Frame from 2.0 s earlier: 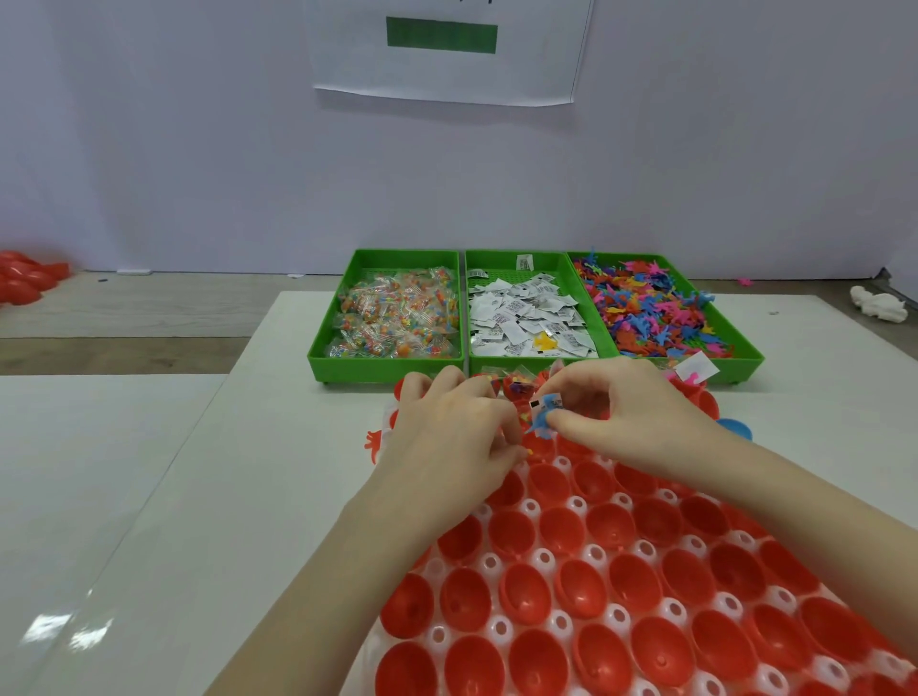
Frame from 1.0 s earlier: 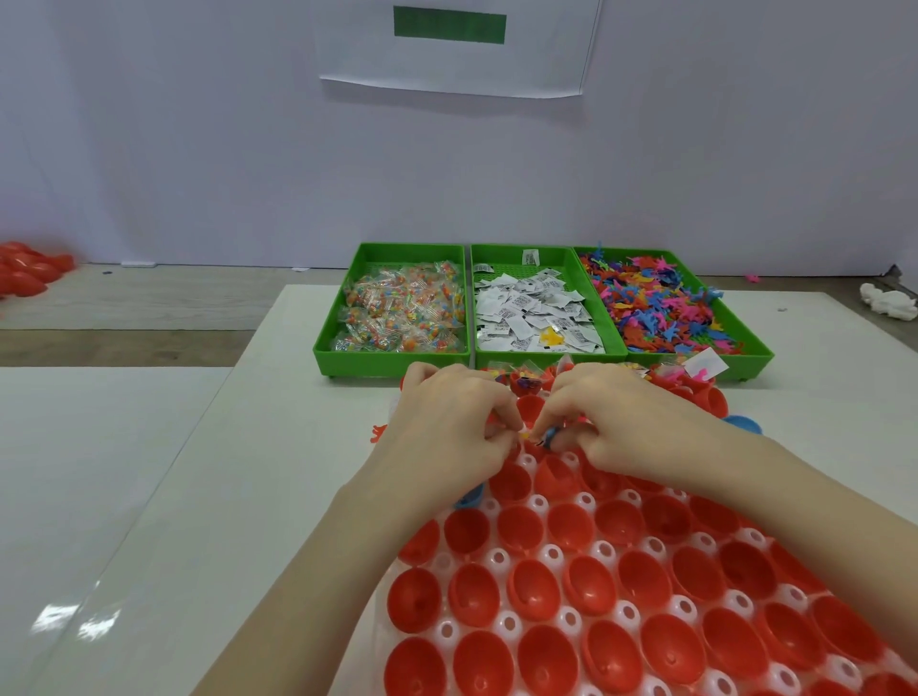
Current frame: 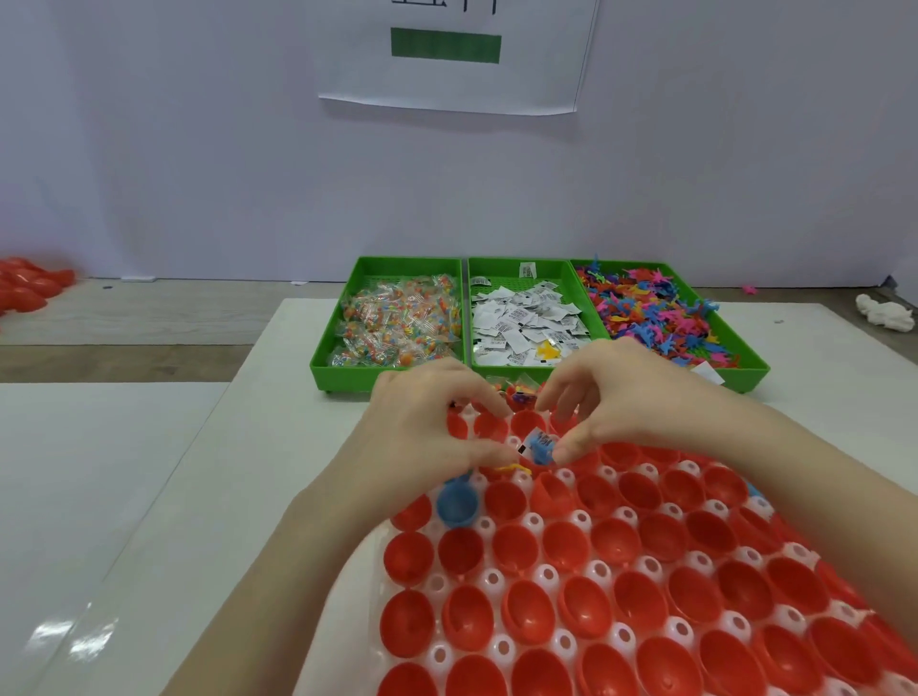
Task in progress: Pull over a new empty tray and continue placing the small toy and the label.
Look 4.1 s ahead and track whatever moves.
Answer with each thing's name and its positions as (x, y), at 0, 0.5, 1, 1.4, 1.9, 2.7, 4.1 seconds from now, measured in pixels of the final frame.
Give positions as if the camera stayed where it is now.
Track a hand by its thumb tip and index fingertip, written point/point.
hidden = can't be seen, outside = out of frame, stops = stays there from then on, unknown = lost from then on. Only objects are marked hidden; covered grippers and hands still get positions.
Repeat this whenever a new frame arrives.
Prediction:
white printed label: hidden hidden hidden hidden hidden (582, 305) (613, 392)
left hand: (525, 451)/(517, 418) (364, 335)/(350, 341) (376, 329)/(356, 364) (359, 343)/(362, 350) (399, 333)/(377, 336) (386, 327)/(370, 326) (597, 375)/(622, 372)
right hand: (536, 463)/(524, 418) (719, 353)/(719, 350) (682, 351)/(699, 357) (695, 310)/(715, 318) (645, 300)/(642, 316) (579, 275)/(599, 293) (658, 336)/(633, 349)

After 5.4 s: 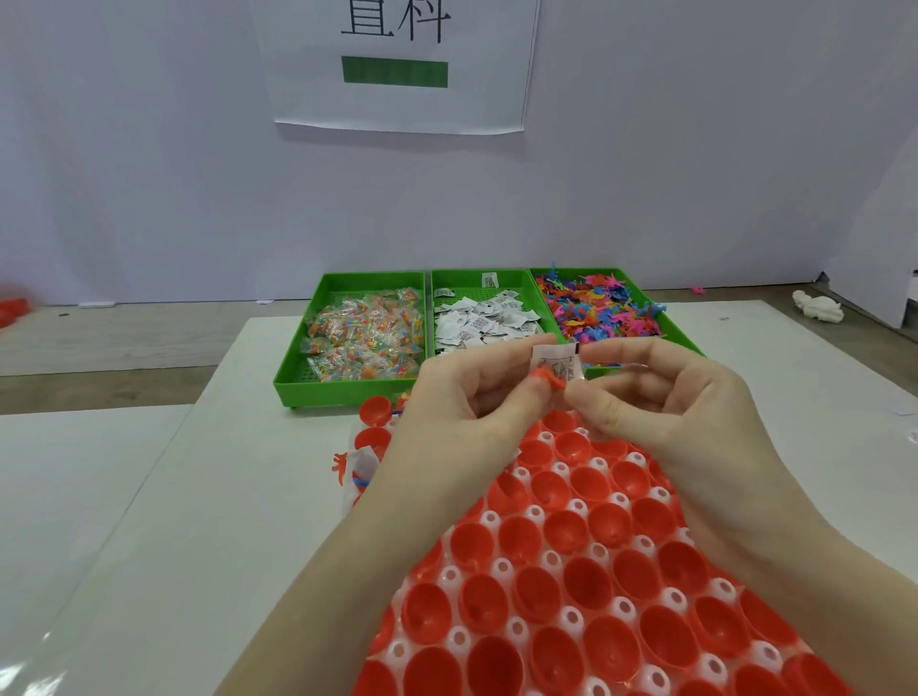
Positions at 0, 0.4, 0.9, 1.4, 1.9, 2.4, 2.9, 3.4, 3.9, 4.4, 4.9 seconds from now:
small red toy: (548, 377) (536, 380) (524, 382) (513, 384) (523, 386) (516, 367) (522, 381) hidden hidden hidden (525, 448)
white printed label: (556, 362) (561, 383) (548, 393) (548, 389) (553, 392) (535, 376) (522, 418) (545, 410) (539, 422) (534, 432) (529, 442)
left hand: (562, 377)/(603, 346) (544, 379)/(571, 344) (532, 377)/(529, 345) (519, 392)/(532, 389) (532, 398)/(532, 374) (526, 373)/(534, 359) (525, 390)/(531, 357) (491, 374)/(497, 371) (520, 434)/(518, 429) (523, 432)/(517, 426) (517, 429)/(513, 422)
right hand: (573, 398)/(564, 351) (533, 408)/(532, 367) (505, 412)/(496, 369) (530, 425)/(530, 398) (542, 415)/(537, 404) (534, 402)/(524, 388) (502, 392)/(494, 358) (538, 410)/(521, 408) (534, 442)/(520, 447) (511, 453)/(505, 454) (517, 456)/(510, 437)

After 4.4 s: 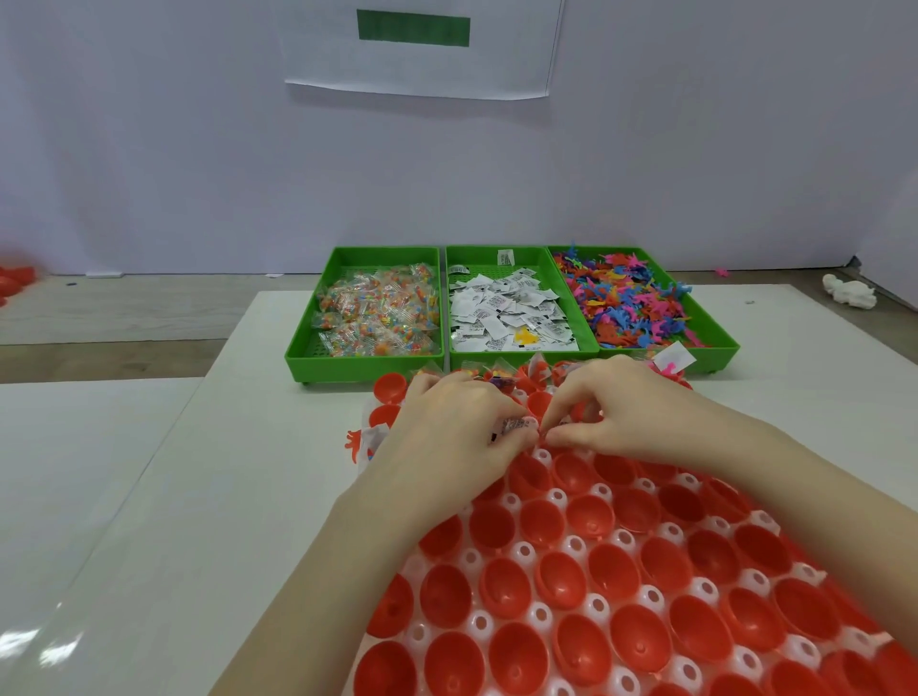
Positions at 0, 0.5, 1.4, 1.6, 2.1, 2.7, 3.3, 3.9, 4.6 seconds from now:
small pink toy: hidden hidden hidden hidden (719, 271) hidden hidden (629, 330) (637, 321)
white paper label: hidden hidden hidden hidden hidden hidden (551, 278) (551, 330) (577, 341)
left hand: (547, 413)/(539, 407) (541, 410)/(534, 403) (397, 329)/(360, 323) (384, 326)/(371, 332) (358, 297)/(348, 279) (347, 310)/(345, 296) (398, 301)/(404, 284) (560, 284)/(588, 319) (581, 334)/(595, 314)
right hand: (531, 435)/(525, 435) (537, 438)/(530, 418) (627, 336)/(646, 315) (635, 328)/(648, 326) (671, 287)/(659, 275) (551, 328)/(557, 328) (546, 267)/(546, 277) (543, 333)/(546, 316) (636, 341)/(634, 247)

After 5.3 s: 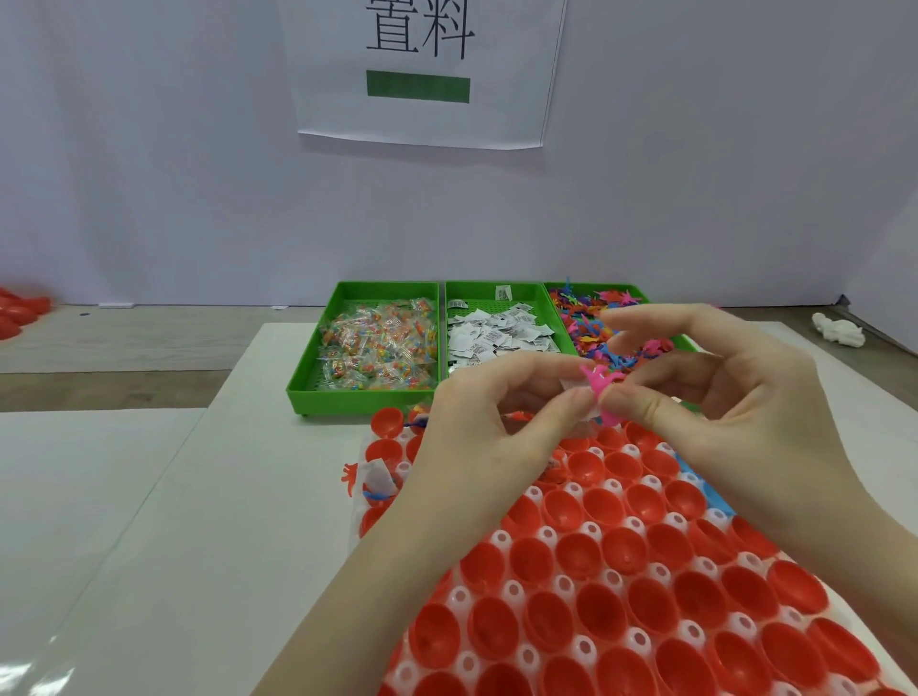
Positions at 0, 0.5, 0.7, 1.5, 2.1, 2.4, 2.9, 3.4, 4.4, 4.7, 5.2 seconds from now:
small pink toy: (602, 385) (575, 359) (571, 357) (587, 460) (577, 466) (575, 465) (597, 471) stops
white paper label: (581, 393) (574, 369) (580, 359) (597, 454) (579, 460) (583, 458) (590, 453) stops
white paper label: hidden hidden hidden hidden hidden hidden hidden hidden hidden (559, 365) (559, 339)
left hand: (592, 395)/(611, 373) (573, 364)/(584, 355) (567, 360)/(577, 355) (564, 429)/(563, 438) (527, 390)/(532, 409) (440, 348)/(447, 354) (397, 360)/(371, 368) (339, 309)/(341, 322) (407, 326)/(425, 334) (434, 331)/(435, 331) (459, 350)/(458, 358)
right hand: (603, 399)/(593, 316) (572, 374)/(560, 329) (576, 378)/(556, 338) (582, 457)/(573, 454) (566, 471)/(561, 454) (561, 478)/(564, 446) (640, 345)/(646, 336) (606, 368)/(615, 355) (532, 368)/(540, 357) (539, 351)/(549, 354) (552, 317)/(554, 331)

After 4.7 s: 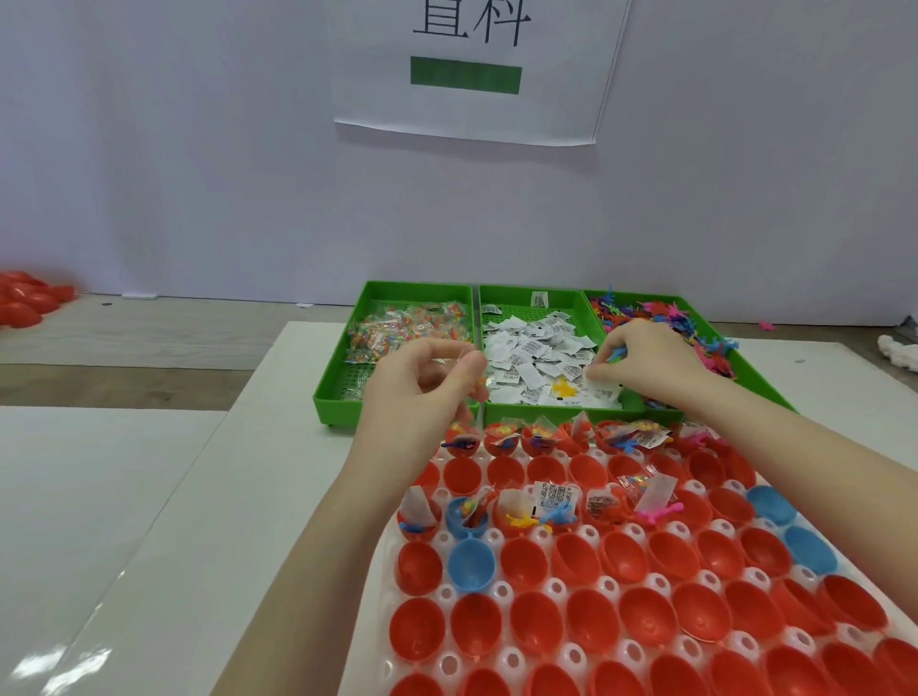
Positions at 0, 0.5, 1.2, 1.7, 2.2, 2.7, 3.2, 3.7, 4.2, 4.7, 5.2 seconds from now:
small blue toy: hidden (634, 338) (669, 368) (668, 389) (663, 417) (714, 432) (680, 490) (675, 507) (689, 514) stops
white paper label: (597, 379) (600, 352) (586, 380) (624, 420) (657, 436) (719, 453) (708, 471) (699, 486) (691, 500) stops
left hand: (484, 346)/(486, 346) (511, 368)/(509, 378) (612, 377)/(632, 379) (645, 417)/(627, 393) (638, 411)/(671, 401) (711, 413)/(749, 390) (560, 331)/(566, 339) (406, 377)/(388, 370) (404, 360)/(374, 354) (410, 349)/(384, 363) (397, 322)/(362, 354)
right hand: (584, 366)/(595, 370) (602, 331)/(603, 347) (592, 345)/(577, 352) (689, 431)/(666, 365) (688, 432)/(664, 384) (701, 430)/(721, 434) (686, 488)/(686, 477) (678, 511)/(667, 468) (676, 385)/(684, 376) (703, 391)/(689, 381) (720, 385)/(707, 357)

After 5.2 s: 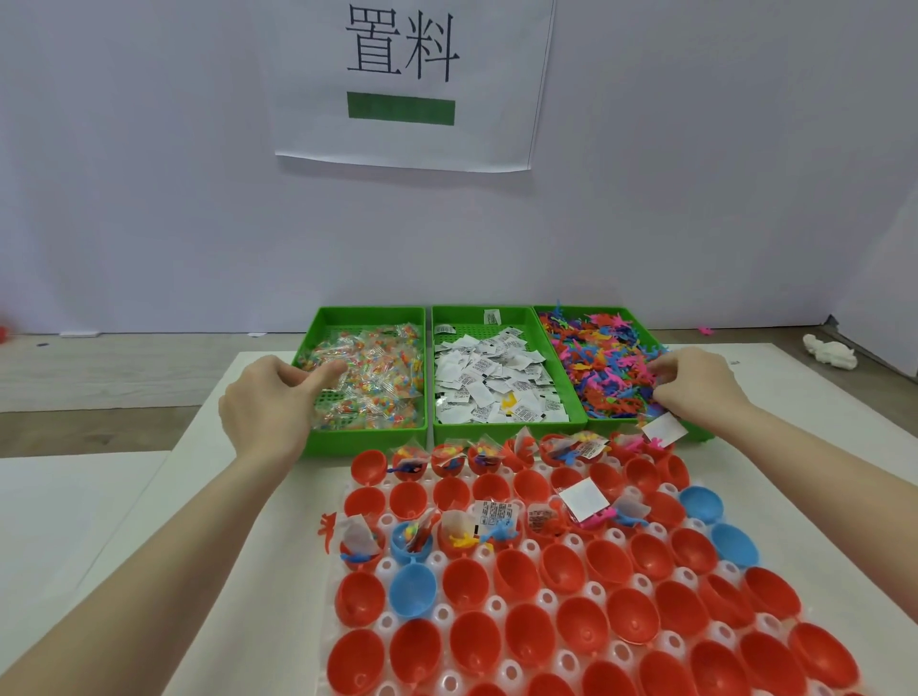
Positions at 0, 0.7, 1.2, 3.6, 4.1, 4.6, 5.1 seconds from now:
blue toy with white label: hidden hidden hidden (619, 438) (638, 421) (677, 477) (666, 496)
left hand: (342, 349)/(308, 384) (284, 341)/(312, 359) (362, 346)/(380, 347) (609, 417)/(662, 448) (619, 424)/(675, 425) (668, 465)/(636, 447) (417, 341)/(419, 351)
right hand: (659, 391)/(646, 365) (525, 389)/(544, 398) (534, 390)/(548, 401) (617, 444)/(571, 325) (664, 442)/(603, 378) (670, 468)/(666, 456) (651, 511)/(634, 481)

